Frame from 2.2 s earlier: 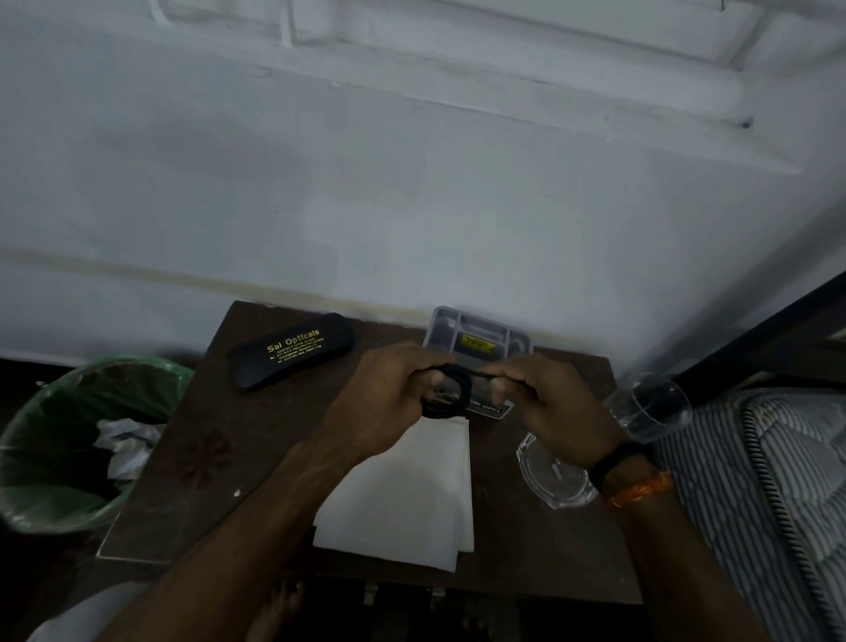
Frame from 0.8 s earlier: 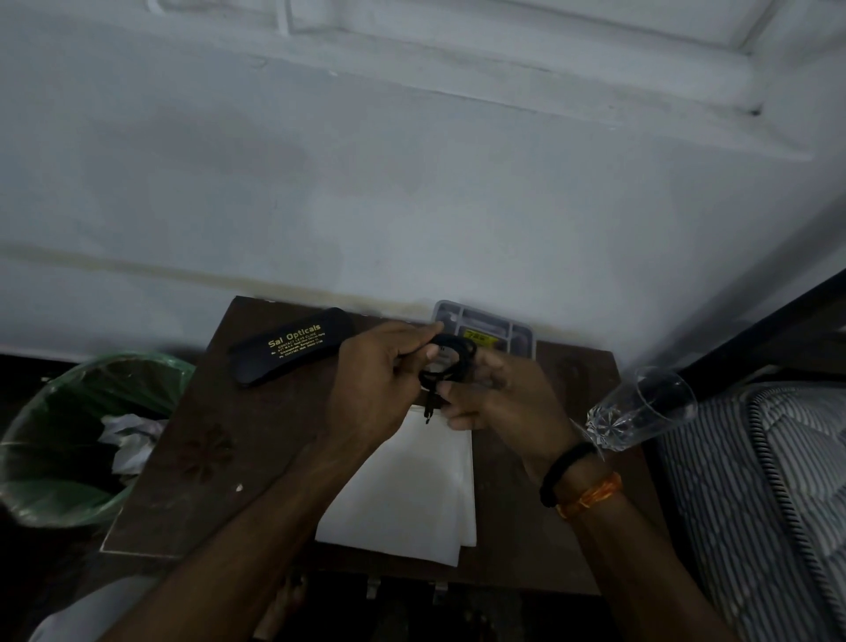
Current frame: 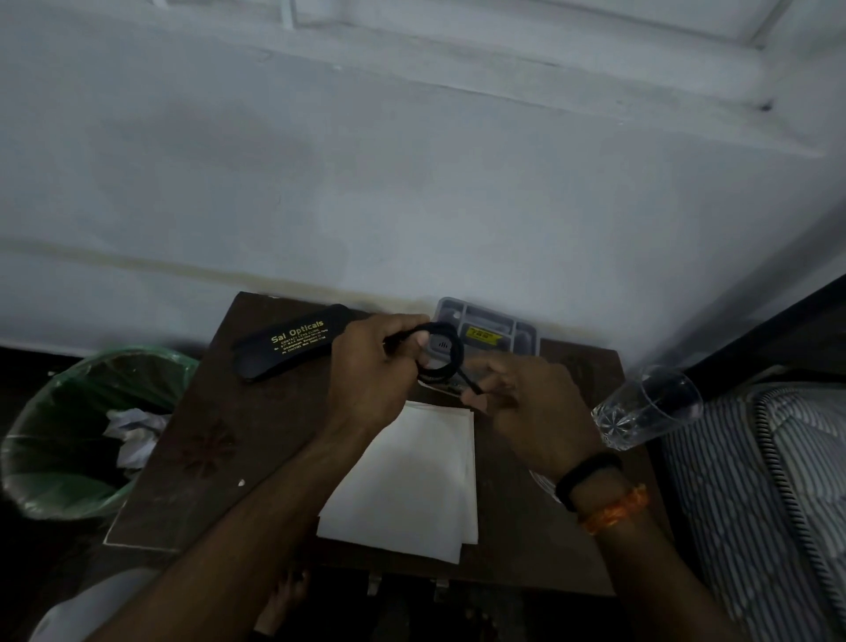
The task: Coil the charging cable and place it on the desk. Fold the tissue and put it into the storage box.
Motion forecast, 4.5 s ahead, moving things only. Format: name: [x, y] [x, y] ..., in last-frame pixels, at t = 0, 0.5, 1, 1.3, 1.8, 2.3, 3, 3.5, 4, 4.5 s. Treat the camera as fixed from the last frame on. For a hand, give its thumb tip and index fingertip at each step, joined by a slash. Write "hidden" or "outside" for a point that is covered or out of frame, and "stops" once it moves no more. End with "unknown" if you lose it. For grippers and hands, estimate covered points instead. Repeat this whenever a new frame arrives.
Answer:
black charging cable: [438, 352] [459, 341] [452, 343] [448, 337] [455, 346] [440, 354] [368, 388] [370, 353] [378, 354] [378, 354]
left hand: [421, 333]/[427, 313] [440, 336]/[444, 311] [434, 336]/[436, 310] [433, 335]/[435, 311] [442, 341]/[446, 317] [421, 348]/[434, 344] [360, 380]/[354, 378] [358, 380]/[362, 357] [365, 385]/[353, 372] [375, 434]/[371, 381]
right hand: [479, 397]/[460, 360] [486, 353]/[482, 333] [478, 351]/[469, 332] [456, 339]/[451, 331] [461, 366]/[478, 364] [435, 394]/[443, 369] [387, 393]/[389, 394] [375, 389]/[385, 369] [440, 414]/[443, 409] [431, 479]/[454, 409]

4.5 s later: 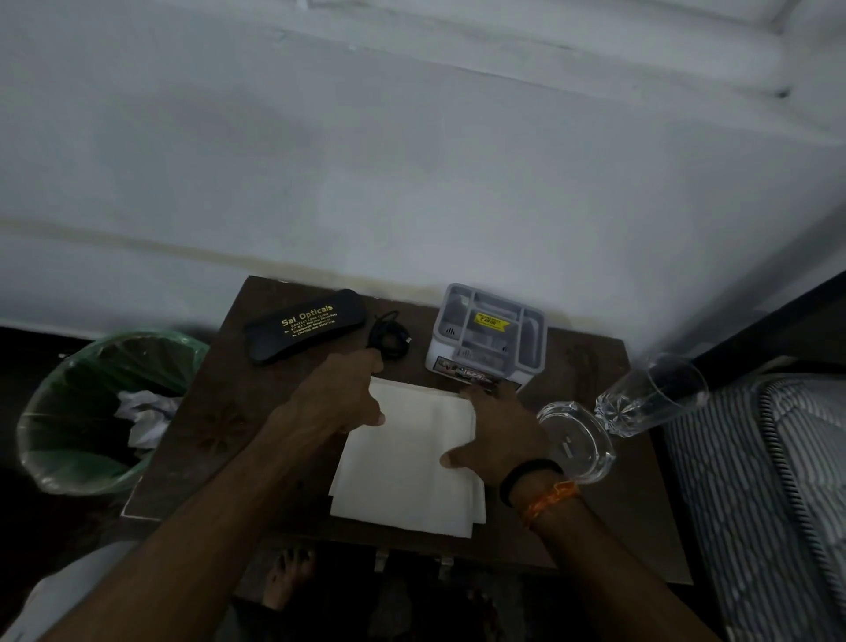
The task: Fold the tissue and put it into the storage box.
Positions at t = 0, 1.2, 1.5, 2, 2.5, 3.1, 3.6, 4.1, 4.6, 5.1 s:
stack of white tissues: [410, 453] [419, 448] [431, 423] [432, 454] [440, 440] [442, 414] [419, 395] [415, 386] [439, 368] [440, 413]
left hand: [384, 417]/[380, 365] [384, 397]/[385, 384] [394, 386]/[393, 363] [379, 440]/[382, 390] [397, 387]/[404, 372] [433, 359]/[427, 363] [390, 373]/[401, 359] [397, 351]/[422, 332] [422, 348]/[438, 325] [428, 394]/[427, 369]
right hand: [438, 461]/[461, 395] [452, 436]/[456, 391] [456, 436]/[452, 396] [452, 453]/[457, 422] [449, 434]/[454, 408] [458, 405]/[459, 384] [458, 401]/[463, 368] [449, 386]/[460, 334] [462, 391]/[472, 338] [460, 410]/[465, 375]

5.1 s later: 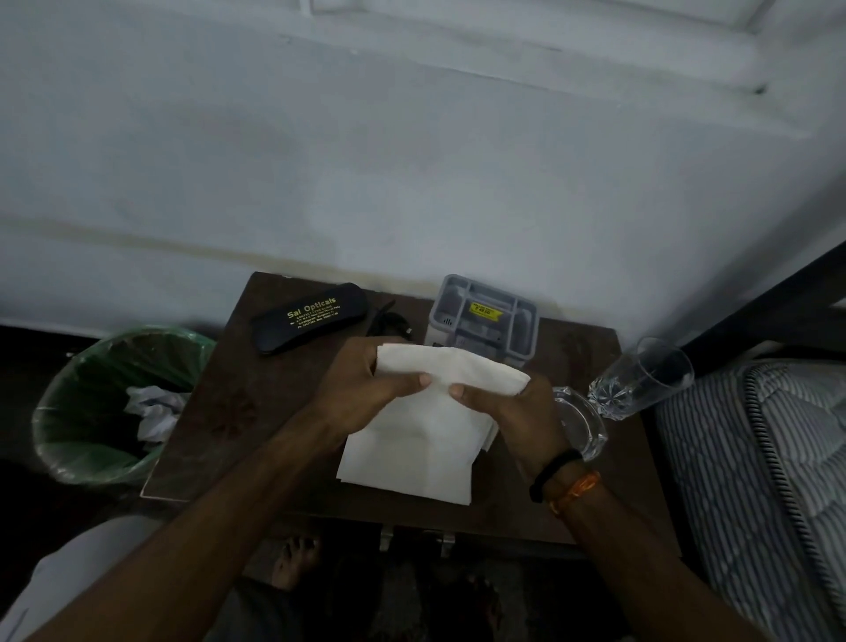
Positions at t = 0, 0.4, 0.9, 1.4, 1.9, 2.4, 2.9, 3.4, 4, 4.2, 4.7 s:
stack of white tissues: [440, 392] [439, 393] [442, 381] [449, 361] [454, 357] [456, 361] [466, 364] [461, 358] [463, 368] [454, 390] [448, 401]
left hand: [428, 376]/[427, 353] [434, 390]/[427, 355] [428, 379]/[423, 341] [429, 368]/[435, 337] [427, 363]/[440, 335] [427, 364]/[445, 335] [429, 351]/[437, 337] [393, 342]/[418, 341] [396, 353]/[427, 346] [429, 363]/[443, 334] [450, 422]/[459, 397]
right hand: [459, 392]/[463, 359] [448, 402]/[458, 363] [457, 394]/[462, 361] [469, 376]/[466, 351] [476, 370]/[471, 343] [470, 372]/[467, 337] [488, 360]/[482, 352] [518, 361]/[524, 359] [489, 370]/[488, 337] [481, 378]/[484, 344] [483, 381]/[485, 356]

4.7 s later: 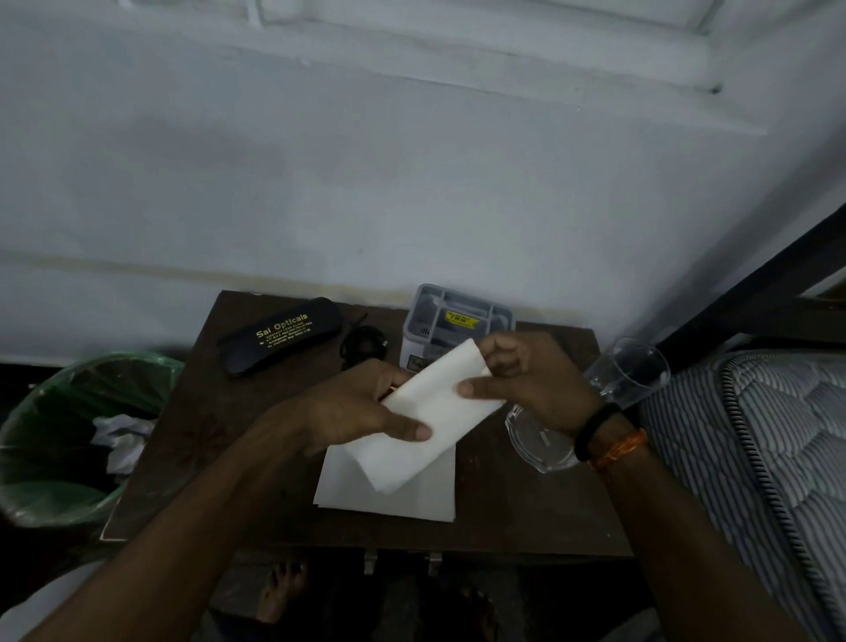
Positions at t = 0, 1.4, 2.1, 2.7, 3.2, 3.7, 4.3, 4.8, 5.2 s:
stack of white tissues: [424, 416] [504, 283] [498, 262] [496, 255] [490, 257] [492, 257] [487, 261] [480, 277] [478, 280]
left hand: [427, 438]/[436, 411] [469, 339]/[452, 333] [464, 288]/[454, 291] [464, 286]/[451, 293] [460, 295]/[447, 292] [456, 296]/[440, 301] [468, 272]/[454, 258] [466, 286]/[448, 269] [455, 286]/[445, 281]
right hand: [460, 393]/[461, 367] [497, 312]/[503, 294] [492, 287]/[503, 272] [492, 295]/[495, 281] [488, 302]/[492, 296] [490, 284]/[498, 284] [493, 266]/[502, 259] [492, 283]/[502, 269] [493, 287]/[497, 282]

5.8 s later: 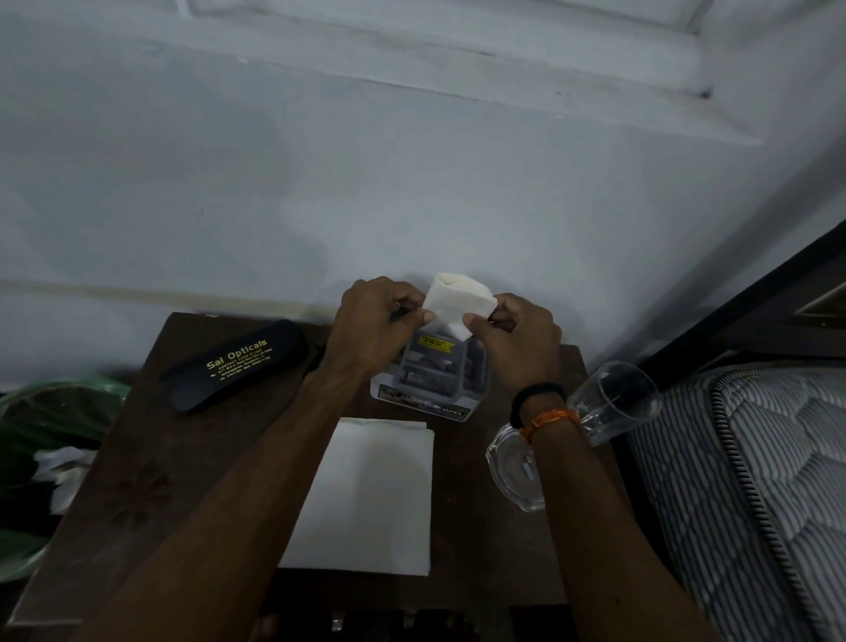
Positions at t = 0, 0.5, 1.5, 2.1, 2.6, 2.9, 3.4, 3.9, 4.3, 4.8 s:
stack of white tissues: [366, 494] [366, 494] [351, 492] [367, 467] [374, 501] [359, 527] [361, 504] [376, 451] [383, 438] [392, 446]
left hand: [431, 310]/[424, 301] [371, 323]/[370, 317] [331, 462]/[301, 421] [342, 419]/[352, 370] [363, 469]/[370, 432] [356, 444]/[363, 427] [348, 462]/[340, 404] [360, 425]/[359, 391] [371, 424]/[357, 376] [379, 448]/[370, 407]
right hand: [467, 317]/[478, 310] [486, 332]/[485, 320] [378, 502]/[416, 426] [409, 465]/[417, 411] [403, 474]/[408, 446] [410, 458]/[411, 443] [398, 476]/[408, 424] [399, 448]/[404, 400] [404, 438]/[410, 398] [400, 450]/[409, 416]

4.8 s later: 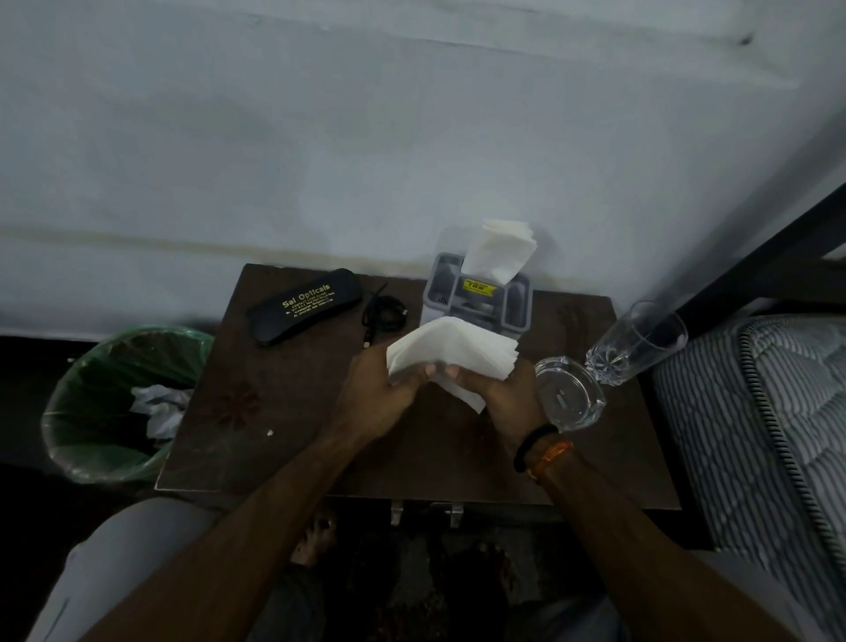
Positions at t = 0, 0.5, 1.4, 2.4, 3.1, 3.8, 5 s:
stack of white tissues: [448, 359] [447, 357] [460, 330] [475, 332] [480, 342] [461, 372] [510, 249]
left hand: [434, 366]/[425, 335] [430, 356]/[417, 325] [449, 342]/[445, 310] [412, 322]/[436, 309] [446, 319]/[458, 321] [462, 389]/[477, 373] [480, 271]/[475, 269]
right hand: [451, 370]/[460, 340] [448, 371]/[457, 340] [473, 346]/[459, 307] [529, 330]/[533, 328] [503, 335]/[494, 301] [489, 342]/[486, 315] [507, 268]/[512, 255]

